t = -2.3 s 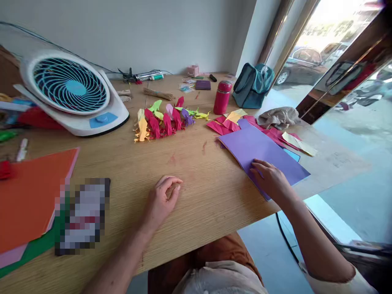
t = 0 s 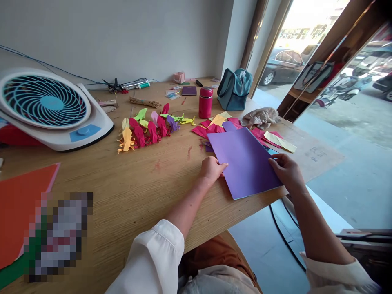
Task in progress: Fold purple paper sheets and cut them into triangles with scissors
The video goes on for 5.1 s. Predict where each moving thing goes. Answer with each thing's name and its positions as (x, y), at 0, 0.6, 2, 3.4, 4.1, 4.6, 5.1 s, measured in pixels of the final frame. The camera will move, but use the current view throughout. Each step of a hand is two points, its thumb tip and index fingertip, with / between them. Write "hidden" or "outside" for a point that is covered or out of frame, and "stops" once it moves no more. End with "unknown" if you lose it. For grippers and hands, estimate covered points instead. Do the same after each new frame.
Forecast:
purple paper sheet: (244, 162) (233, 165) (244, 182) (229, 162) (229, 162) (230, 159) (233, 159)
stack of purple and colored paper: (250, 193) (243, 193) (227, 213) (237, 188) stops
white-handled scissors: hidden hidden hidden (243, 156) (246, 155) (252, 151) (281, 146)
small purple paper rectangle: (209, 148) (209, 148) (209, 148) (186, 138) (184, 143) stops
left hand: (227, 164)/(223, 169) (212, 168)/(210, 172) (229, 177)/(227, 179) (200, 152)/(199, 144) (234, 204)/(233, 188) (226, 190)/(229, 197) (226, 187)/(228, 192)
right hand: (268, 159)/(269, 158) (263, 155)/(263, 146) (199, 146)/(199, 144) (236, 145)/(236, 144) (244, 142)/(243, 141) (259, 135)/(260, 135) (294, 122)/(294, 124)

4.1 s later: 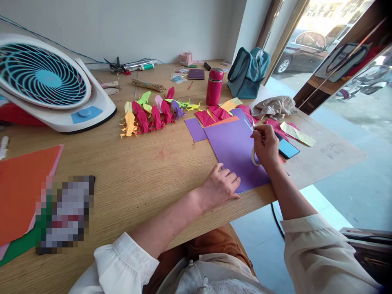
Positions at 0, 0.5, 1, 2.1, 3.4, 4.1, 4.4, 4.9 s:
purple paper sheet: (238, 153) (239, 150) (242, 150) (241, 150) (229, 152) (212, 144) (209, 144) (202, 145)
white-handled scissors: (255, 147) (263, 143) (298, 139) (276, 143) (256, 142) (253, 144) stops
left hand: (239, 196)/(239, 180) (231, 182)/(234, 189) (233, 179)/(234, 185) (221, 172)/(225, 176) (200, 175)/(206, 179) (177, 163)/(180, 162) (177, 163)/(181, 162) (182, 166)/(183, 162)
right hand: (255, 133)/(255, 132) (274, 126)/(275, 126) (320, 111)/(320, 114) (281, 124)/(283, 124) (250, 126)/(252, 126) (221, 166)/(216, 165) (208, 172)/(207, 168) (200, 171)/(200, 170)

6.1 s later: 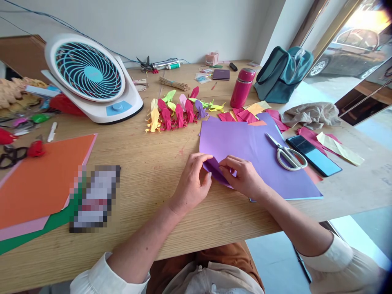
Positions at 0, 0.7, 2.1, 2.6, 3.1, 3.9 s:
purple paper sheet: (225, 147) (216, 152) (193, 170) (189, 169) (188, 170) (167, 184)
purple paper sheet: hidden (254, 143) (234, 152) (258, 135) (260, 125) (267, 127)
small purple paper rectangle: (221, 129) (221, 129) (221, 129) (221, 129) (221, 129) (199, 127)
left hand: (206, 173)/(213, 159) (195, 152)/(199, 170) (171, 172)/(170, 162) (170, 172)/(166, 163) (171, 172)/(168, 167) (138, 167)/(146, 147)
right hand: (222, 169)/(221, 172) (217, 185)/(223, 189) (236, 124)/(242, 121) (293, 113)/(294, 110) (282, 119)/(281, 116) (198, 140)/(201, 133)

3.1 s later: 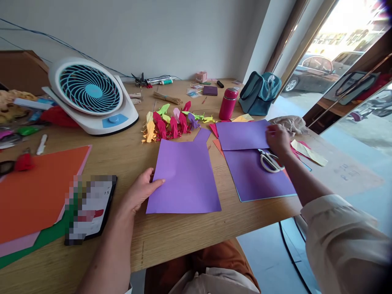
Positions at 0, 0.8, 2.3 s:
purple paper sheet: (184, 176) (167, 189) (175, 201)
left hand: (169, 179)/(165, 174) (142, 174)/(146, 156) (153, 204)/(155, 190)
right hand: (262, 129)/(261, 127) (192, 149)/(194, 142) (219, 200)/(205, 189)

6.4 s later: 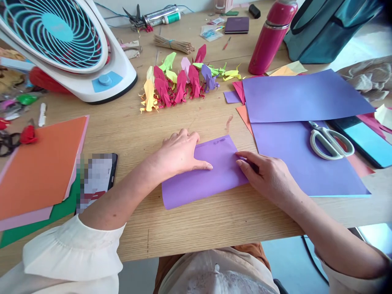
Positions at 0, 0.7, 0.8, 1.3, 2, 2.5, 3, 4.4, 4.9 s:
purple paper sheet: (203, 174) (203, 180) (205, 180) (206, 177) (200, 171) (205, 197) (202, 199) (195, 159) (194, 161)
left hand: (209, 168)/(197, 145) (205, 161)/(193, 164) (204, 161)/(193, 165) (202, 156)/(191, 164) (194, 152)/(188, 160) (202, 169)/(192, 179) (200, 171)/(188, 180) (194, 142)/(190, 143) (192, 146)/(192, 143)
right hand: (239, 163)/(234, 158) (244, 160)/(240, 150) (246, 158)/(242, 149) (247, 147)/(246, 131) (222, 143)/(224, 144) (225, 155)/(228, 151) (239, 144)/(234, 155) unknown

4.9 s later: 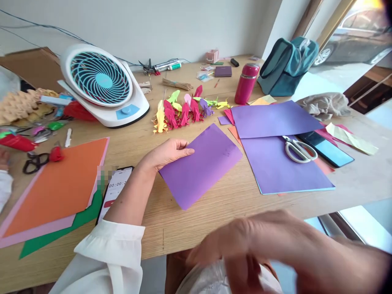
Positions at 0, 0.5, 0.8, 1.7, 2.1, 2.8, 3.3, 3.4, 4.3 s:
purple paper sheet: (201, 165) (207, 169) (206, 169) (208, 171) (208, 171) (207, 182) (206, 182) (206, 181) (208, 188)
left hand: (200, 152)/(198, 152) (203, 157)/(195, 163) (202, 159)/(197, 162) (200, 160)/(197, 164) (201, 161)/(198, 166) (198, 160)/(195, 172) (200, 161)/(195, 173) (200, 161)/(194, 174) (202, 166)/(197, 179)

